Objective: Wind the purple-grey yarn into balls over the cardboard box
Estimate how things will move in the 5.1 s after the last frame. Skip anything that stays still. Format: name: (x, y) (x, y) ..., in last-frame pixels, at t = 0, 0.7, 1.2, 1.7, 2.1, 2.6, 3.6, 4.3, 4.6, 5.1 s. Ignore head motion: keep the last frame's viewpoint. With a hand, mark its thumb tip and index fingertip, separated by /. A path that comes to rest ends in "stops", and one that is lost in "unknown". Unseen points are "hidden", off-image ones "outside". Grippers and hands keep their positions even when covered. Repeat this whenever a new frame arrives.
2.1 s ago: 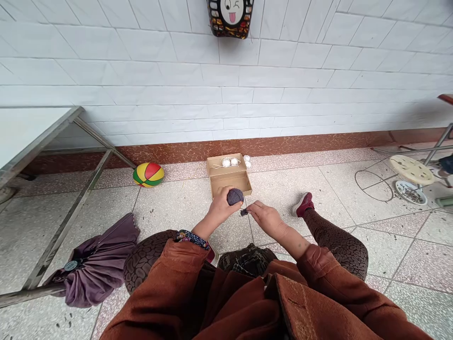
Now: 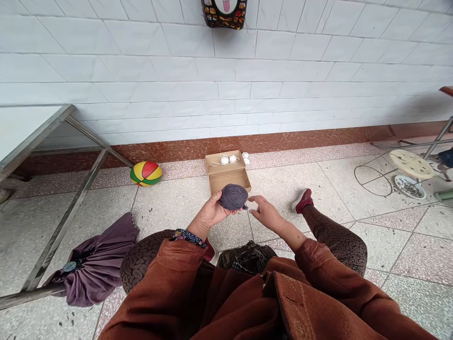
purple-grey yarn ball: (233, 196) (226, 192) (232, 201) (204, 186) (231, 192) (241, 213) (235, 202) (217, 187) (229, 191) (232, 195)
left hand: (222, 191)/(237, 193) (233, 196)/(228, 183) (221, 195)/(240, 191) (188, 184)/(207, 173) (218, 192)/(234, 189) (239, 207)/(244, 192) (227, 198)/(242, 192) (208, 188)/(219, 177) (226, 189)/(232, 184) (224, 191)/(238, 187)
right hand: (252, 211)/(247, 200) (247, 208)/(242, 209) (251, 213)/(249, 205) (276, 227)/(274, 224) (235, 209)/(233, 197) (247, 192)/(245, 197) (244, 202)/(247, 208) (252, 217)/(253, 200) (235, 211)/(233, 209) (239, 194)/(240, 200)

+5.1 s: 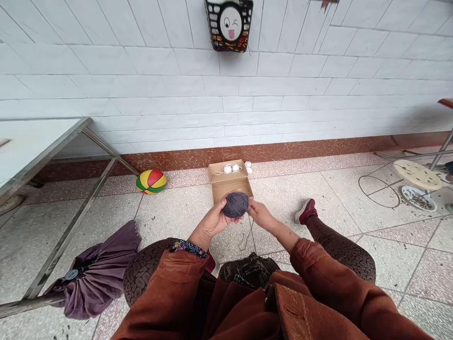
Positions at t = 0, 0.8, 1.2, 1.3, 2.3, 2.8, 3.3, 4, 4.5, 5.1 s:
purple-grey yarn ball: (235, 204) (223, 194) (232, 205) (238, 213) (219, 196) (236, 197) (243, 193) (249, 193) (234, 170) (243, 173)
left hand: (227, 200)/(241, 196) (217, 195)/(226, 190) (233, 208)/(233, 193) (232, 214)/(238, 194) (219, 204)/(219, 185) (228, 200)/(236, 181) (241, 194)/(243, 180) (251, 195)/(251, 182) (238, 174)/(231, 163) (247, 181)/(245, 162)
right hand: (242, 204)/(243, 210) (237, 210)/(239, 217) (238, 196)/(238, 201) (240, 190)/(243, 196) (230, 235)/(234, 239) (241, 181)/(245, 188) (245, 173)/(247, 179) (251, 168)/(250, 175) (245, 226)/(242, 232) (251, 178)/(251, 165)

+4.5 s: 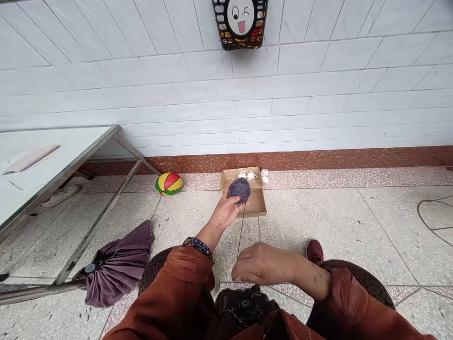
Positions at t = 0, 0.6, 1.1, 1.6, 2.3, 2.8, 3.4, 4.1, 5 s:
purple-grey yarn ball: (239, 191) (251, 195) (254, 192) (251, 195) (243, 198) (229, 203) stops
small hank of purple-grey yarn loops: hidden hidden hidden hidden hidden hidden hidden (250, 200) (238, 188)
left hand: (241, 198)/(236, 182) (251, 210)/(251, 184) (254, 214)/(257, 215) (254, 209)/(256, 213) (235, 193)/(241, 196) (229, 189)/(233, 191) (237, 191)/(242, 191) (251, 208)/(257, 211) (241, 193)/(246, 194)
right hand: (237, 279)/(235, 282) (257, 206)/(260, 187) (255, 193)/(259, 186) (256, 190)/(260, 194) (250, 198)/(250, 204) (244, 196)/(244, 205) (245, 213)/(246, 217) (251, 190)/(253, 194) (250, 209)/(248, 212)

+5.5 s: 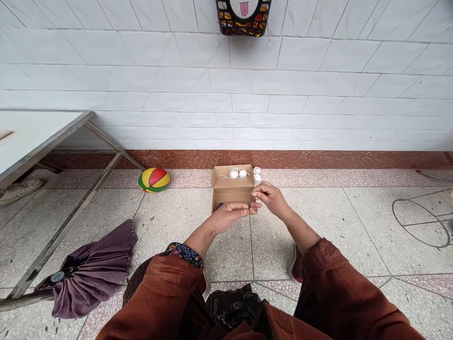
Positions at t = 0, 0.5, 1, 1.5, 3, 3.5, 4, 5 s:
small hank of purple-grey yarn loops: (250, 205) (220, 188) (250, 205) (241, 207) (225, 189) (251, 208) (233, 196) (239, 201)
left hand: (249, 212)/(256, 215) (214, 181)/(217, 180) (251, 211)/(256, 214) (236, 206)/(244, 206) (222, 189)/(227, 186) (252, 215)/(257, 218) (226, 192)/(231, 192) (233, 198)/(239, 198)
right hand: (252, 191)/(253, 196) (241, 214)/(240, 218) (255, 200)/(251, 204) unknown

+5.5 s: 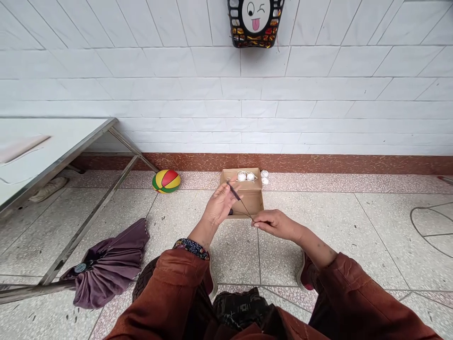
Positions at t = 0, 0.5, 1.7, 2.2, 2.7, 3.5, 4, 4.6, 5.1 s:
small hank of purple-grey yarn loops: (234, 191) (262, 216) (254, 210) (239, 193) (260, 217) (243, 199) (261, 215) (266, 228) (269, 227)
left hand: (231, 188)/(234, 185) (261, 221)/(268, 225) (252, 210)/(261, 209) (237, 193)/(243, 188) (260, 225)/(271, 216) (244, 200)/(241, 181) (262, 225)/(269, 206) (268, 242)/(281, 221) (271, 240)/(282, 222)
right hand: (255, 224)/(252, 228) (268, 195)/(266, 200) (267, 199)/(265, 204) (256, 222)/(252, 224) (266, 205)/(262, 208) (256, 229)/(253, 233) (265, 212)/(263, 213) (272, 206)/(268, 205) (287, 228)/(265, 210)

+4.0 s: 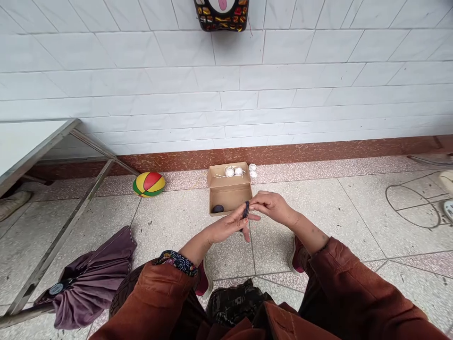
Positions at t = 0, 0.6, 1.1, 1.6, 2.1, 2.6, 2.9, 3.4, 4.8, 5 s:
small hank of purple-grey yarn loops: (246, 211) (251, 223) (254, 222) (254, 217) (257, 220) (254, 218) (257, 220) (251, 197) (245, 206) (248, 210)
left hand: (247, 221)/(254, 201) (252, 238)/(266, 215) (255, 235)/(267, 215) (256, 226)/(266, 207) (258, 228)/(269, 211) (255, 226)/(268, 207) (254, 223)/(267, 212) (247, 205)/(246, 191) (239, 204)/(240, 203) (247, 212)/(247, 220)
right hand: (249, 207)/(248, 208) (256, 200)/(253, 200) (270, 221)/(249, 205) (262, 215)/(258, 223) (264, 202)/(250, 202) (265, 225)/(248, 205) (266, 213)/(255, 209) (262, 191)/(257, 185) (255, 203)/(253, 202) (255, 203)/(252, 202)

